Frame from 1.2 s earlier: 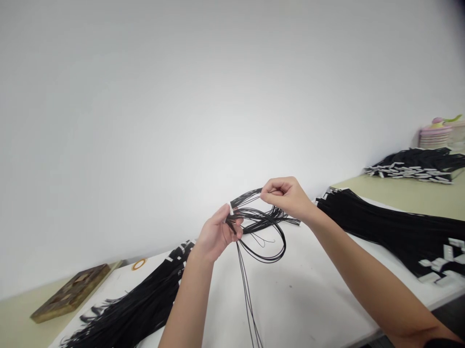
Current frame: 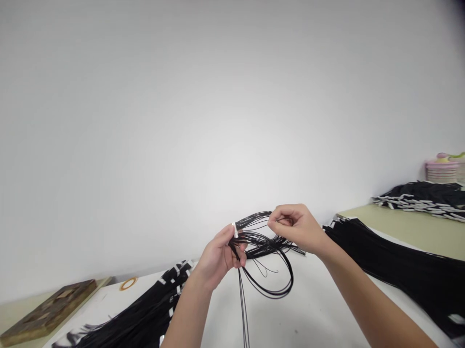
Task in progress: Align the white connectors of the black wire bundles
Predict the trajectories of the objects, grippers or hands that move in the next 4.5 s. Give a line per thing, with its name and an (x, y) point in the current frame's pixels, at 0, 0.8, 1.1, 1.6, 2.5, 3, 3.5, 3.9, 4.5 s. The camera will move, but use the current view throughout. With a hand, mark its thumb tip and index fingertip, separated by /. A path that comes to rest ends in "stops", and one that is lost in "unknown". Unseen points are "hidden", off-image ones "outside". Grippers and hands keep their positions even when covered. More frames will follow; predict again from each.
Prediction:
looped black wire bundle with white connector: (260, 240) (261, 240) (261, 240) (262, 242) (257, 248) (257, 228) (252, 216) (260, 220) (260, 218)
left hand: (236, 226)/(241, 236) (239, 226)/(245, 236) (238, 227)/(244, 237) (237, 226)/(244, 236) (240, 228)/(245, 245) (227, 222)/(235, 227) (219, 221)/(229, 221) (230, 223)/(241, 224) (230, 222)/(242, 222)
right hand: (271, 225)/(274, 230) (272, 222)/(273, 226) (276, 227)/(277, 233) (276, 229)/(275, 235) (262, 232)/(261, 243) (287, 203)/(283, 198) (252, 240)/(254, 246) (246, 253)/(247, 256) (245, 240)/(244, 251)

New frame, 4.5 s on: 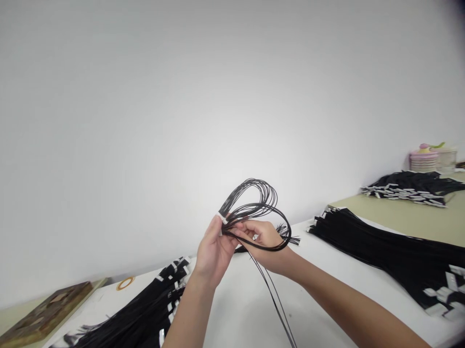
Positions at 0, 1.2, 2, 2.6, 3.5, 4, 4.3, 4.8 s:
looped black wire bundle with white connector: (250, 210) (251, 215) (253, 222) (254, 223) (255, 224) (252, 226) (250, 231) (254, 222)
left hand: (221, 215)/(233, 215) (224, 215)/(228, 221) (227, 216)/(234, 226) (229, 218)/(236, 228) (233, 219)/(238, 231) (231, 220)/(238, 230) (234, 220)/(241, 233) (223, 216)/(231, 222)
right hand: (235, 232)/(235, 242) (301, 178)/(293, 178) (266, 219)/(268, 227) (264, 219)/(268, 229) (264, 214)/(269, 226) (261, 217)/(257, 221) (255, 221)/(252, 230) (288, 194)/(282, 194)

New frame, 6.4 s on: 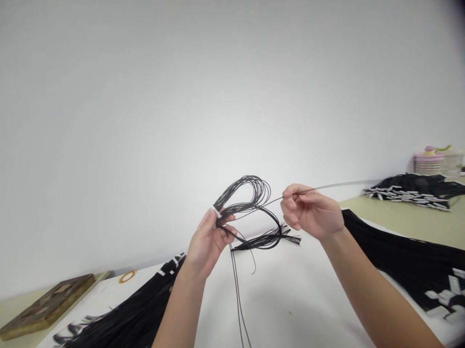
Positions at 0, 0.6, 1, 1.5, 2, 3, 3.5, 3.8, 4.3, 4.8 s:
looped black wire bundle with white connector: (246, 206) (252, 223) (251, 226) (253, 227) (254, 227) (256, 225) (252, 228) (252, 230) (256, 218) (238, 199)
left hand: (217, 211)/(222, 214) (227, 213)/(231, 222) (227, 214)/(234, 225) (230, 216)/(234, 230) (233, 216)/(235, 231) (234, 215)/(238, 230) (234, 215)/(239, 229) (233, 216)/(239, 229) (226, 213)/(232, 222) (207, 209)/(218, 210)
right hand: (297, 197)/(288, 198) (291, 184)/(287, 179) (267, 215)/(263, 220) (266, 215)/(263, 222) (269, 218)/(267, 225) (264, 213)/(271, 226) (257, 219)/(255, 227) (256, 221)/(255, 229) (288, 193)/(282, 190) (240, 234)/(243, 239)

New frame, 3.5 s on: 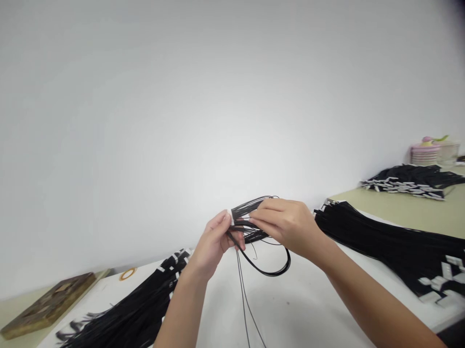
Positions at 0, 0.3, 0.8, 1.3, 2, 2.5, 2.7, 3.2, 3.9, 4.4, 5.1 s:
looped black wire bundle with white connector: (251, 225) (251, 227) (255, 214) (236, 195) (246, 200) (246, 200) (245, 197) (250, 205) (255, 216) (250, 220) (254, 221)
left hand: (232, 212)/(238, 226) (232, 213)/(238, 226) (224, 210)/(230, 219) (204, 206)/(215, 207) (213, 207)/(224, 205) (215, 207)/(223, 207) (213, 207)/(220, 209) (221, 208)/(226, 216) (225, 210)/(231, 217) (231, 211)/(239, 222) (235, 215)/(242, 227)
right hand: (257, 216)/(254, 223) (255, 218)/(254, 225) (288, 189)/(282, 186) (239, 231)/(243, 236) (243, 231)/(236, 233) (241, 232)/(246, 232) (270, 227)/(269, 222) (308, 174)/(294, 181) (304, 180)/(301, 177) (256, 215)/(254, 221) (258, 212)/(265, 226)

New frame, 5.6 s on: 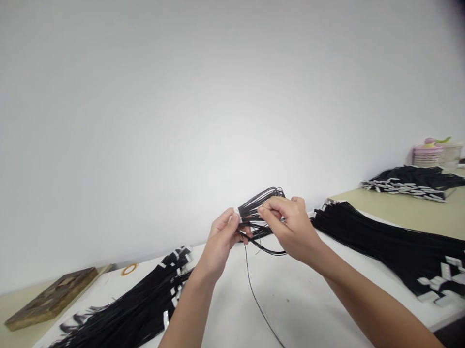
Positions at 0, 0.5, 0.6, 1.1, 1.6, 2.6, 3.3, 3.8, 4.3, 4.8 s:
looped black wire bundle with white connector: (256, 217) (257, 218) (256, 217) (255, 213) (241, 198) (244, 207) (249, 215) (251, 219) stops
left hand: (239, 213)/(247, 224) (240, 213)/(248, 223) (240, 213)/(249, 222) (238, 212)/(249, 219) (207, 203)/(215, 205) (218, 204)/(222, 212) (228, 208)/(234, 218) (231, 210)/(240, 220) stops
right hand: (262, 208)/(269, 223) (262, 208)/(271, 225) (261, 210)/(267, 225) (258, 213)/(258, 226) (261, 205)/(261, 202) (331, 172)/(317, 179) (258, 213)/(253, 217) (259, 214)/(254, 219) stops

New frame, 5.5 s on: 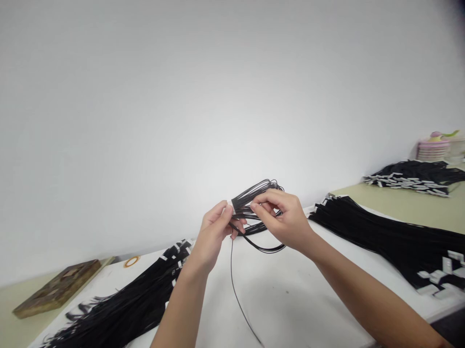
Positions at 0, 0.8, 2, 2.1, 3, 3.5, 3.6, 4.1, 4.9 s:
looped black wire bundle with white connector: (250, 212) (234, 187) (237, 186) (241, 189) (255, 205) (256, 201) (257, 197) (259, 192) (261, 189)
left hand: (233, 205)/(241, 216) (200, 195)/(210, 196) (205, 196)/(214, 198) (208, 197)/(217, 201) (237, 204)/(247, 209) (238, 204)/(249, 209) (237, 205)/(249, 208) (239, 204)/(249, 210) (241, 202)/(248, 206)
right hand: (256, 205)/(254, 210) (285, 183)/(282, 175) (308, 162)/(300, 168) (325, 157)/(315, 166) (258, 200)/(257, 207) (260, 199)/(262, 209) (261, 199)/(264, 211) stops

